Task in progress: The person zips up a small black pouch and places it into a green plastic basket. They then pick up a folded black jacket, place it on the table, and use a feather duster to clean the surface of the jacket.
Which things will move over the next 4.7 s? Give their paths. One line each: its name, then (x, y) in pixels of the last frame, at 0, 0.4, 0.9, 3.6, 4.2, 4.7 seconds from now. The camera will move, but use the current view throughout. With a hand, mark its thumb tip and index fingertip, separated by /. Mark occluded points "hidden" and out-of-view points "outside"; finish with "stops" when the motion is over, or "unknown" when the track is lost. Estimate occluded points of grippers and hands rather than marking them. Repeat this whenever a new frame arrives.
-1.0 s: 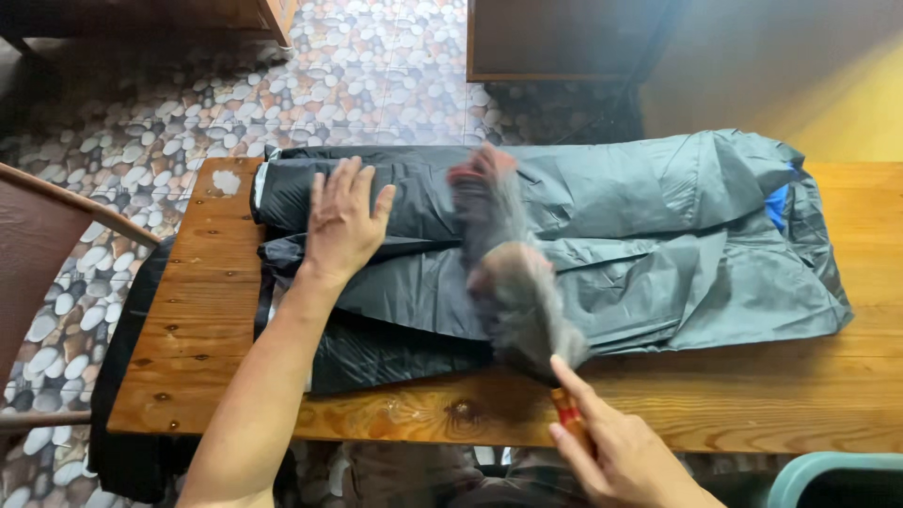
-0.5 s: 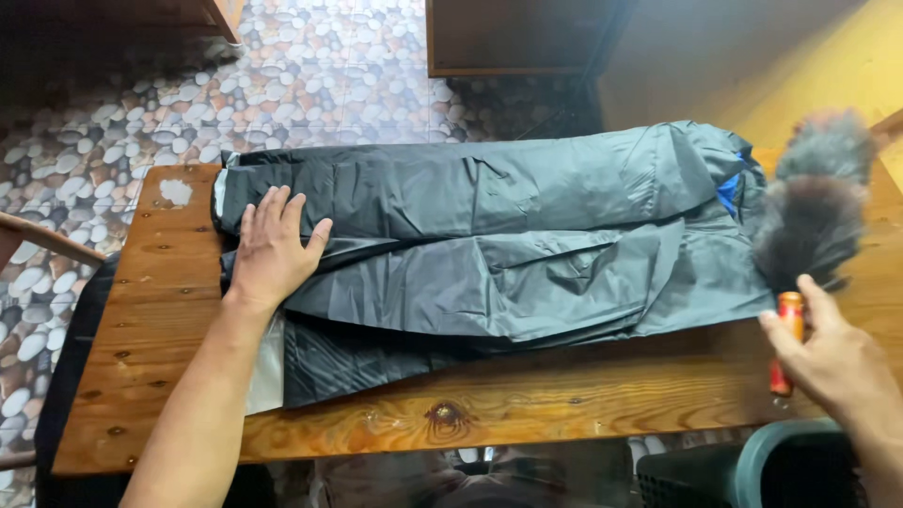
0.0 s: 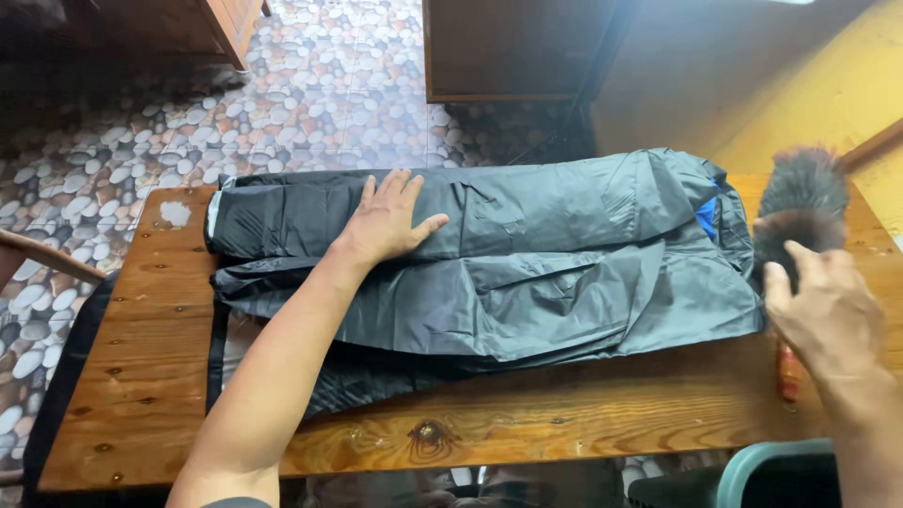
feather duster with orange handle: (797, 248) (797, 248) (797, 248) (554, 265) (674, 276) (759, 282)
folded black jacket: (483, 279) (483, 279) (482, 270) (464, 288) (458, 282) (457, 297)
left hand: (443, 220)/(418, 179) (465, 239)/(443, 194) (436, 274)/(432, 205) (445, 168)/(470, 169) (444, 198)/(451, 205) (461, 258)/(469, 245)
right hand: (766, 271)/(783, 248) (637, 196)/(631, 145) (626, 247)/(602, 196) (641, 289)/(626, 262) (759, 325)/(749, 286) (788, 388)/(788, 391)

